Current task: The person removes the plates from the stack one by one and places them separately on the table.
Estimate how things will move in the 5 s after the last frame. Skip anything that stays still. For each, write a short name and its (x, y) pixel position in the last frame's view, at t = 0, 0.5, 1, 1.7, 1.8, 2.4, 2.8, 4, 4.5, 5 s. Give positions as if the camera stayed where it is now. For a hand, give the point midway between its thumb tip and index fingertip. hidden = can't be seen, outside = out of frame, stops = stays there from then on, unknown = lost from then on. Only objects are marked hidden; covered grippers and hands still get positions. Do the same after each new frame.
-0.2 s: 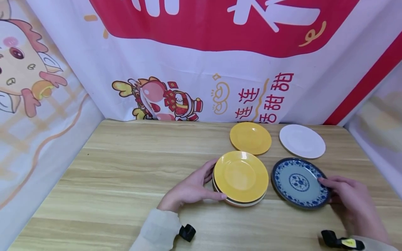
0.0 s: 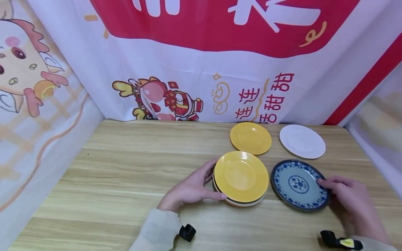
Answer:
right hand: (314, 180) (316, 185) (319, 186) (320, 190) (320, 190) (328, 180) (324, 173) (271, 166) (262, 169) (261, 170)

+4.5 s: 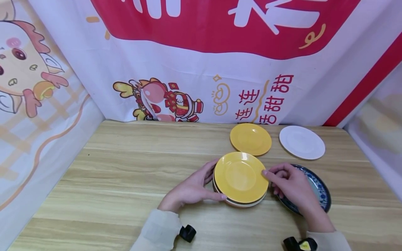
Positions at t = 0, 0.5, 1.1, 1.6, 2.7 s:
plain yellow plate: (241, 177) (242, 177) (242, 177) (247, 176) (253, 176)
right hand: (263, 169) (261, 171) (260, 171) (265, 169) (271, 165)

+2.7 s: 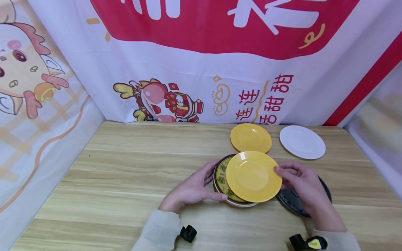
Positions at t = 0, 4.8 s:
plain yellow plate: (254, 176) (369, 201)

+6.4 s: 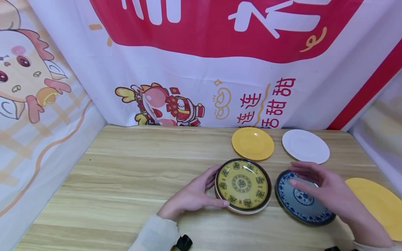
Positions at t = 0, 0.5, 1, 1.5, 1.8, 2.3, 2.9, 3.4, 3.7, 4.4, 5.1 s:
dark-rimmed yellow patterned plate: (243, 184) (243, 184) (243, 184) (243, 184) (243, 184) (243, 184) (242, 184) (240, 183) (238, 183) (232, 178) (231, 172)
right hand: (286, 171) (263, 184) (254, 186) stops

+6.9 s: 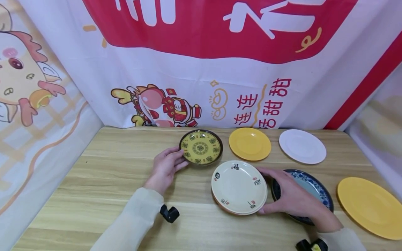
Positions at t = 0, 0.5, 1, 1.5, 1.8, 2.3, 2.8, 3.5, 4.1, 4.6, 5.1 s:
left hand: (179, 149) (180, 148) (181, 148) (181, 148) (181, 147) (182, 148) (178, 145) (188, 148) (206, 170) (211, 176) (212, 179)

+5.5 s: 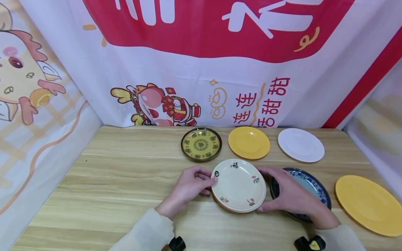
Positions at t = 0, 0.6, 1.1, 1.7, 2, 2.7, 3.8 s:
cream plate with small motifs: (239, 185) (239, 185) (237, 185) (235, 185) (234, 185) (229, 183) (224, 180)
left hand: (211, 177) (211, 179) (211, 179) (210, 178) (209, 178) (205, 174) (200, 174)

